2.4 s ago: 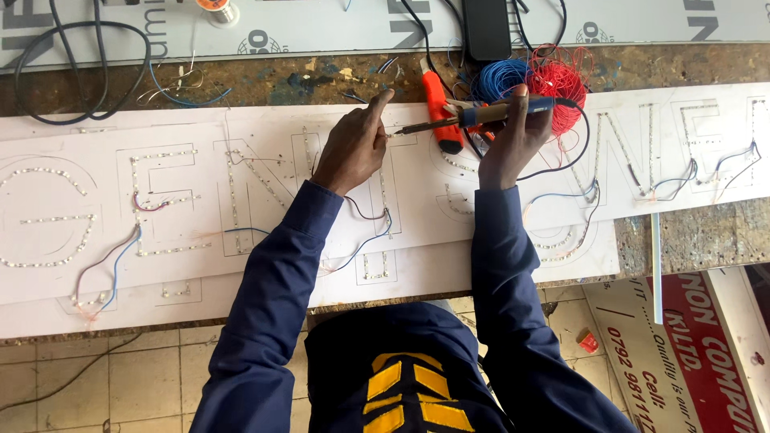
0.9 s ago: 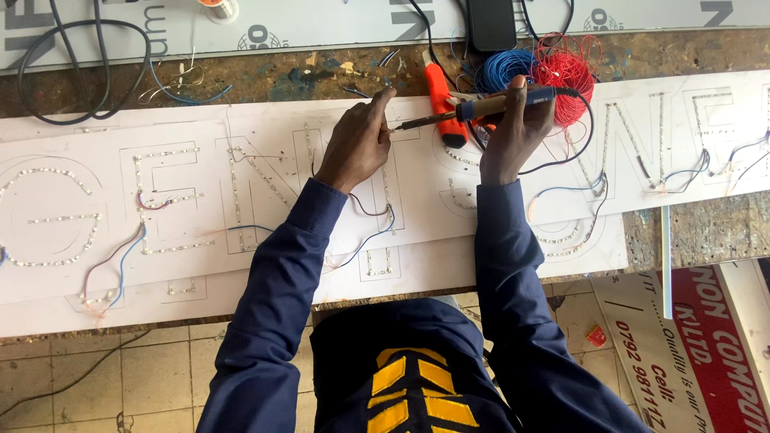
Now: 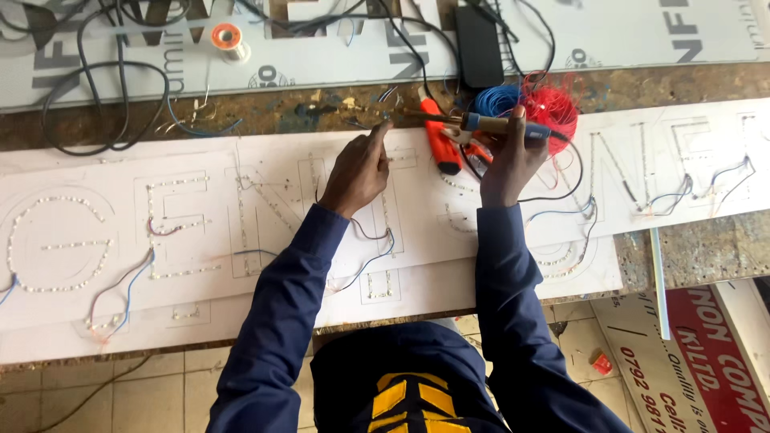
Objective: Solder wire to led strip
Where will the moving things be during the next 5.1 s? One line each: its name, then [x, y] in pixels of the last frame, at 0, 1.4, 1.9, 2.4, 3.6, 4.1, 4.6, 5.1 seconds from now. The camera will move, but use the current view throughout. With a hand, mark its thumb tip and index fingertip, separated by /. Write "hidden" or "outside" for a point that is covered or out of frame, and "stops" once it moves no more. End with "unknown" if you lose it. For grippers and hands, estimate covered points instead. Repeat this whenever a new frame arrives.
soldering iron with blue and tan handle: [475, 123] [465, 104] [441, 109] [422, 115] [425, 111] [426, 110] [429, 109] [443, 107]
left hand: [381, 163]/[390, 125] [382, 164]/[392, 144] [383, 161]/[394, 146] [421, 161]/[428, 142] [436, 172]/[441, 169] [430, 174]/[435, 176] [372, 130]/[373, 131] [372, 171]/[373, 165]
right hand: [521, 104]/[516, 122] [506, 94]/[497, 108] [481, 94]/[473, 110] [447, 107]/[448, 115] [428, 113]/[440, 115] [430, 113]/[442, 115] [450, 105]/[452, 108] [480, 97]/[473, 105]

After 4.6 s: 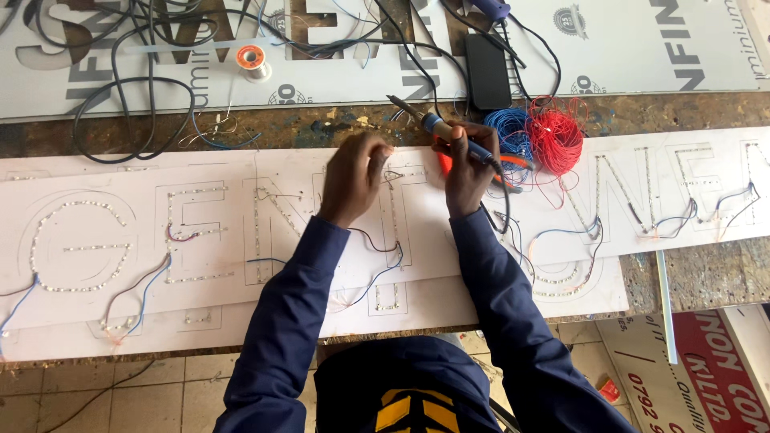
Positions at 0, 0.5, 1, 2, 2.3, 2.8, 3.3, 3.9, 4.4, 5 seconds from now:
soldering iron with blue and tan handle: [440, 129] [454, 127] [458, 126] [472, 126] [487, 138] [476, 150] [466, 155] [465, 172] [459, 172] [455, 175]
left hand: [385, 147]/[386, 148] [383, 186]/[384, 180] [387, 177]/[386, 176] [384, 183]/[388, 187] [380, 187]/[385, 191] [384, 182]/[385, 188] stops
right hand: [461, 125]/[462, 128] [490, 119]/[482, 126] [493, 119]/[486, 124] [516, 117]/[506, 121] [537, 117]/[526, 120] [521, 114]/[512, 120] [505, 119]/[498, 126] [510, 139]/[500, 151] [503, 142]/[494, 152] [494, 147]/[485, 155]

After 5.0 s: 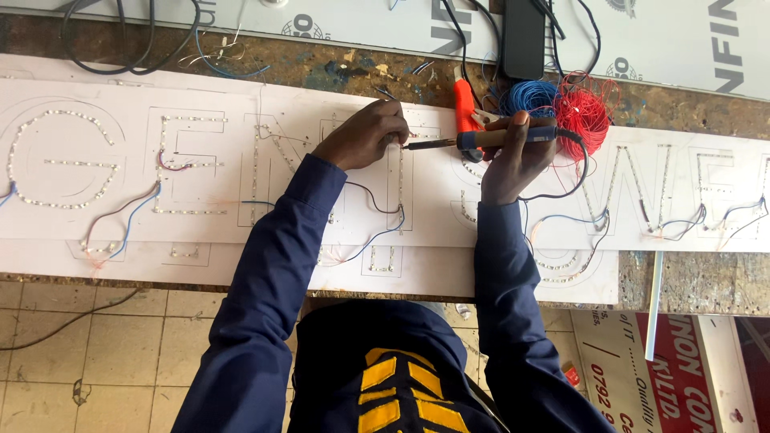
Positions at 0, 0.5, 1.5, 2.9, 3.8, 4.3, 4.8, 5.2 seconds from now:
soldering iron with blue and tan handle: [476, 141] [477, 140] [478, 139] [481, 138] [488, 136] [502, 132] [506, 131] [509, 132]
left hand: [399, 137]/[400, 147] [399, 140]/[398, 148] [398, 138]/[398, 147] [398, 136]/[399, 147] [401, 137]/[402, 143] [402, 139]/[411, 122] [399, 142]/[406, 125] [398, 134]/[406, 131]
right hand: [525, 115]/[512, 124] [525, 115]/[512, 128] [528, 113]/[516, 123] [533, 112]/[522, 122] [542, 110]/[528, 121] [562, 111]/[542, 123] [568, 111]/[550, 120] [570, 112]/[552, 120]

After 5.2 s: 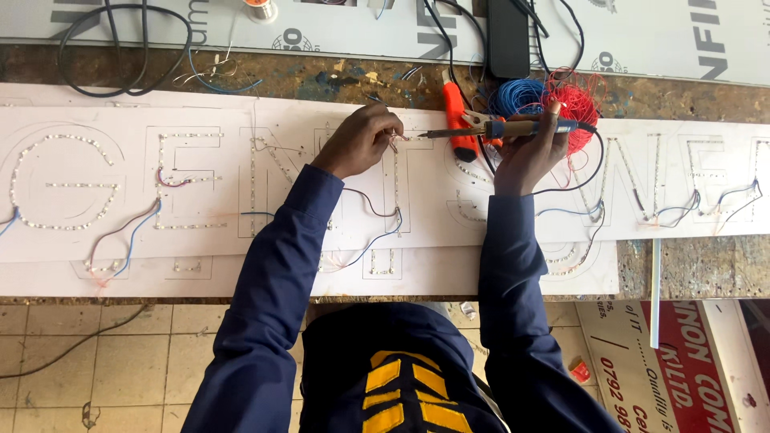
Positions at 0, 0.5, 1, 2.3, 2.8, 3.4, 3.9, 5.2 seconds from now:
soldering iron with blue and tan handle: [500, 129] [501, 128] [511, 115] [521, 112] [535, 118] [535, 118] [543, 114] [516, 99]
long white sign board with LED letters: [399, 182] [399, 182] [399, 182] [399, 182] [399, 182] [399, 182] [399, 182] [424, 180]
left hand: [392, 137]/[400, 133] [389, 139]/[397, 140] [388, 141]/[390, 143] [421, 161]/[422, 135] [464, 166]/[484, 138] [473, 159]/[464, 107] [461, 161]/[449, 113] [446, 121]/[442, 99]
right hand: [559, 106]/[541, 115] [558, 106]/[543, 116] [560, 109]/[544, 114] [550, 145]/[548, 122] [577, 155]/[555, 127] [572, 150]/[554, 128] [567, 147]/[560, 128] [470, 152]/[477, 142]

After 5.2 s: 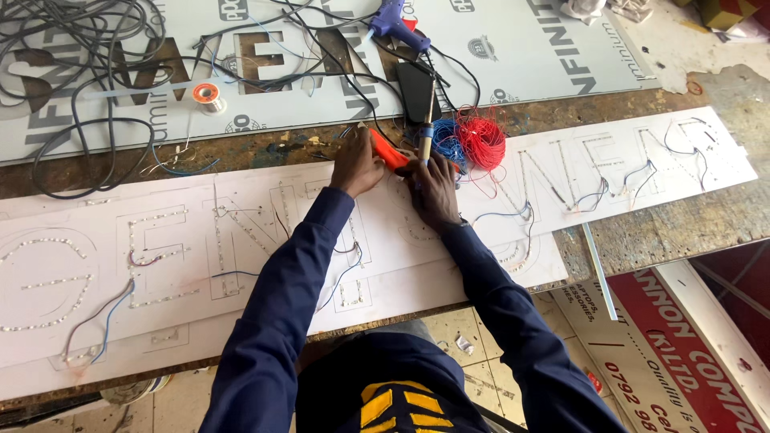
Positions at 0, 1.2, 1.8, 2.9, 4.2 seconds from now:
soldering iron with blue and tan handle: [427, 130] [437, 126] [427, 109] [401, 119] [396, 123]
orange utility knife: [386, 149] [389, 148] [392, 138] [344, 160] [359, 154]
long white sign board with LED letters: [379, 216] [379, 219] [372, 216] [318, 227] [329, 232]
orange-handled pliers: [411, 162] [417, 161] hidden [385, 161] [386, 153]
left hand: [382, 160]/[373, 144] [387, 163]/[370, 158] [391, 146]/[375, 149] [317, 168]/[301, 169] [375, 198]/[371, 160]
right hand: [404, 179]/[406, 169] [420, 173]/[417, 163] [414, 150]/[413, 152] [392, 174]/[393, 158] [399, 171]/[390, 161]

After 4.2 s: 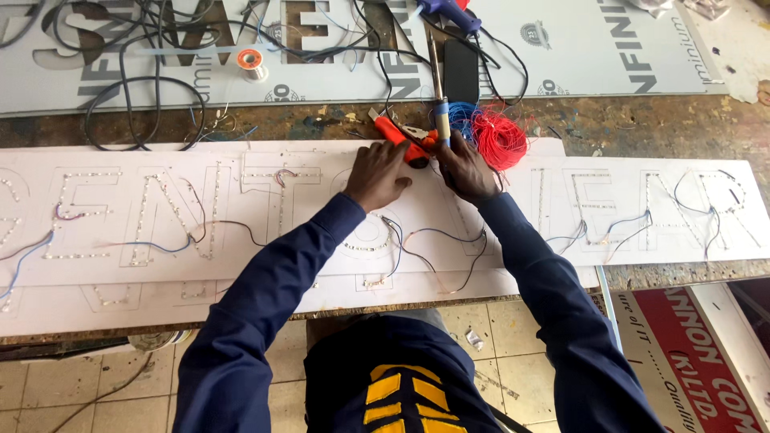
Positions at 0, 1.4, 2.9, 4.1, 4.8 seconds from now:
soldering iron with blue and tan handle: [440, 108] [453, 105] [452, 106] [414, 132] [395, 143]
orange utility knife: [397, 137] [331, 127] [322, 119] [316, 117] [316, 117]
long white sign board with LED letters: [361, 213] [333, 209] [323, 212] [301, 211] [303, 213]
left hand: [408, 183]/[408, 144] [334, 157]/[319, 117] [361, 154]/[335, 148] [372, 195]/[369, 159] [374, 187]/[369, 160]
right hand: [437, 158]/[429, 147] [443, 154]/[442, 152] [450, 160]/[451, 154] [412, 178]/[411, 172] [391, 193]/[388, 184]

